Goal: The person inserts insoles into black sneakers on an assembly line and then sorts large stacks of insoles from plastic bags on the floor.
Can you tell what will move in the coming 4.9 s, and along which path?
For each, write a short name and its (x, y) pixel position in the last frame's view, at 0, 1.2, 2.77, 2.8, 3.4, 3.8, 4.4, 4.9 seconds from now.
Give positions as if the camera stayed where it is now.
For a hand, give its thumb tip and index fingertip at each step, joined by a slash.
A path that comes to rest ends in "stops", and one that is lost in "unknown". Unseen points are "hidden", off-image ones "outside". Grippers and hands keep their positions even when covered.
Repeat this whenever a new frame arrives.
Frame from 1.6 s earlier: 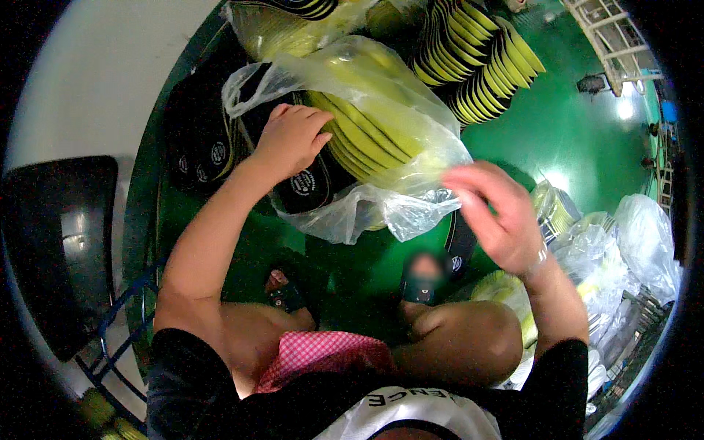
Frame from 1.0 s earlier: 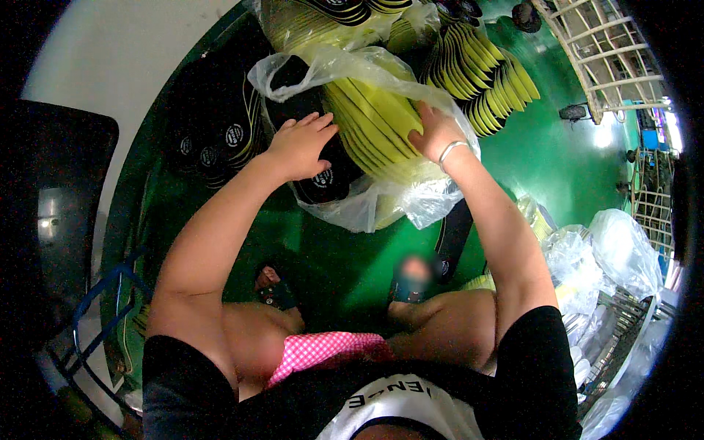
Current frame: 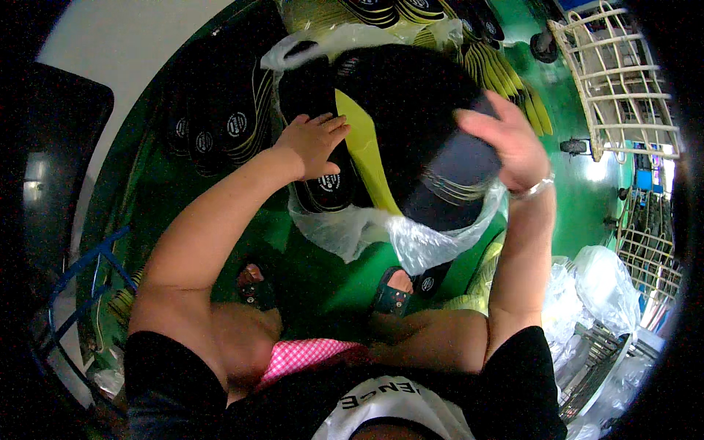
clear plastic bag of insoles: (391, 214) (391, 214) (391, 214) (391, 214) (386, 155) (386, 154) (400, 156) (398, 152)
stack of black and yellow insoles: (424, 126) (418, 81) (317, 206) (318, 204) (306, 191) (306, 195) (314, 127) (298, 129)
left hand: (333, 168)/(343, 129) (358, 54)/(376, 64) (305, 152)/(310, 169) (310, 154)/(314, 172) (299, 142)/(311, 156) (300, 149)/(314, 163) (303, 89)/(307, 98) (286, 95)/(272, 99)
right hand: (458, 123)/(447, 101) (523, 120)/(473, 47) (379, 127)/(382, 96) (386, 116)/(393, 82) (390, 122)/(393, 80) (420, 127)/(417, 112) (442, 77)/(441, 76) (374, 177)/(381, 167)

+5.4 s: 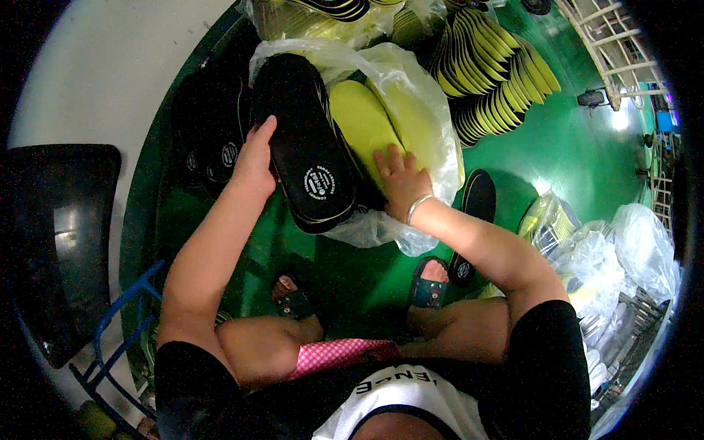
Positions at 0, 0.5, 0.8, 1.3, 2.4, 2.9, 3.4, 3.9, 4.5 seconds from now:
stack of black and yellow insoles: (305, 143) (303, 142) (303, 142) (302, 141) (323, 204) hidden hidden hidden hidden
stack of black and yellow insoles: (366, 130) (389, 108) (360, 124) (395, 98) (321, 112) (306, 139) stops
black insole with yellow underside: hidden hidden hidden (364, 135) (364, 135) (364, 135) (363, 133) (367, 130) (414, 90)
left hand: (276, 118)/(279, 120) (279, 122)/(280, 123) (280, 122)/(277, 121) (280, 111)/(249, 103) (297, 103)/(329, 95) (272, 128)/(308, 118) (273, 134)/(307, 126) (275, 134)/(309, 126) (283, 132)/(313, 124)
right hand: (391, 198)/(384, 152) (416, 152)/(420, 115) (394, 171)/(386, 133) (455, 98)/(431, 103) (403, 98)/(373, 84) (399, 207)/(382, 173) (398, 189)/(393, 144) (404, 173)/(394, 144) (469, 108)/(454, 105)

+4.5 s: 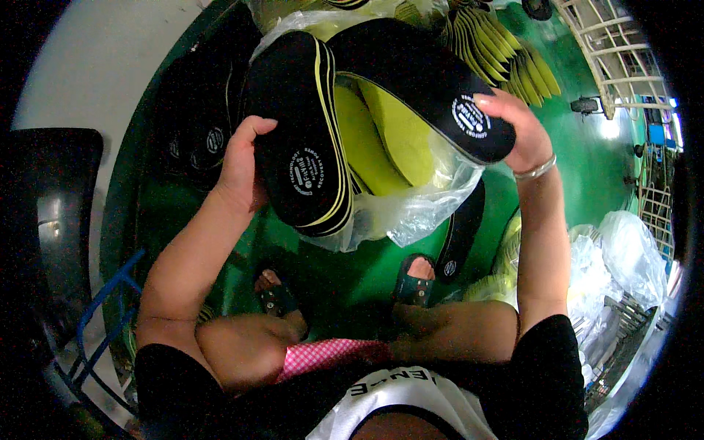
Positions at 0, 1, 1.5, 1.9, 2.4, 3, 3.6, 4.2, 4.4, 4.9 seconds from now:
stack of black and yellow insoles: (299, 132) (298, 137) (311, 139) (308, 142) (313, 140) (315, 139) (318, 140) (315, 136) (321, 135) (313, 133)
small bunch of black and yellow insoles: hidden (358, 135) (358, 135) (362, 139) (360, 138) (362, 140) (362, 135) (378, 144) (382, 145) (412, 129)
left hand: (274, 121)/(306, 115) (241, 121)/(283, 113) (246, 124)/(293, 116) (248, 126)/(294, 123) (250, 122)/(297, 115) (256, 116)/(299, 114) (257, 118)/(297, 119) (260, 113)/(302, 111) (269, 113)/(306, 112) (255, 110)/(301, 105)
right hand: (470, 106)/(453, 102) (376, 184)/(373, 177) (383, 191)/(370, 165) (387, 195)/(378, 160) (385, 190)/(379, 160) (380, 196)/(374, 170) (380, 191)/(371, 159) (397, 162)/(398, 131) (399, 157)/(395, 129) (454, 142)/(445, 111)

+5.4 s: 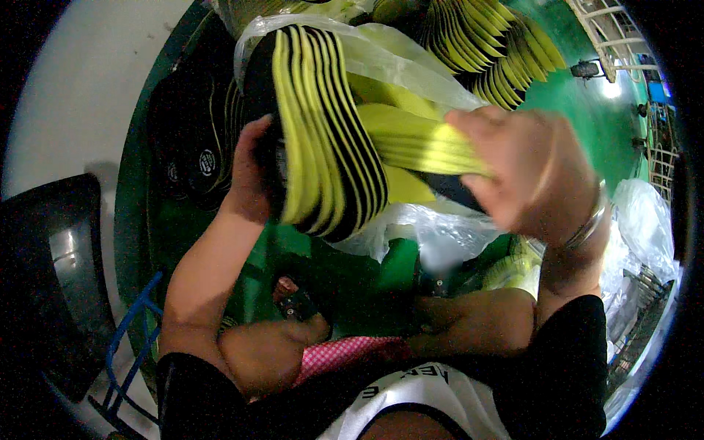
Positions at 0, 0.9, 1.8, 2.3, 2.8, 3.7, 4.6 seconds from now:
stack of black and yellow insoles: (317, 134) (310, 133) (346, 117) (392, 114) (393, 101) (350, 119) (350, 119)
small bunch of black and yellow insoles: (418, 145) (376, 126) (387, 178) (387, 178) (387, 178) hidden hidden
single black insole with white logo: (477, 197) (477, 197) (477, 197) (477, 197) (477, 197) (477, 197) (396, 95)
stack of black insoles with yellow edges: hidden hidden (313, 167) (313, 167) (313, 167) (313, 167) (289, 151)
left hand: (267, 118)/(309, 110) (249, 124)/(295, 110) (333, 107)/(340, 104) (286, 110)/(306, 115) (295, 122)/(308, 118) (336, 168)/(331, 122) (296, 164)/(282, 156)
right hand: (476, 168)/(459, 121) (395, 149)/(398, 141) (393, 99)/(372, 92) (442, 138)/(421, 101) (418, 115)/(395, 99) (503, 181)/(507, 181) (437, 129)/(422, 101)

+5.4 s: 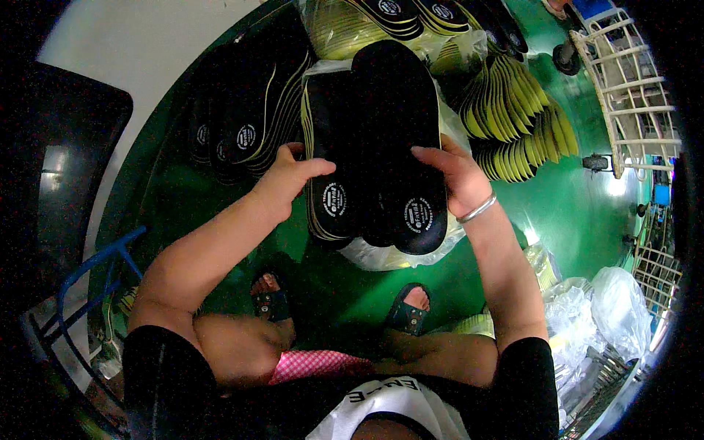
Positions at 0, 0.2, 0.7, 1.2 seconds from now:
stack of black and yellow insoles: (398, 148) (408, 148) (467, 140) (398, 124)
single black insole with white logo: (405, 148) (412, 152) (482, 149) (392, 135)
stack of black insoles with yellow edges: (332, 156) (332, 160) (225, 70) (337, 97)
left hand: (326, 165)/(313, 152) (323, 166)/(328, 160) (140, 175)/(205, 131) (229, 174)/(285, 159)
right hand: (417, 152)/(405, 135) (433, 149)/(414, 141) (508, 192)/(488, 156) (438, 188)/(426, 110)

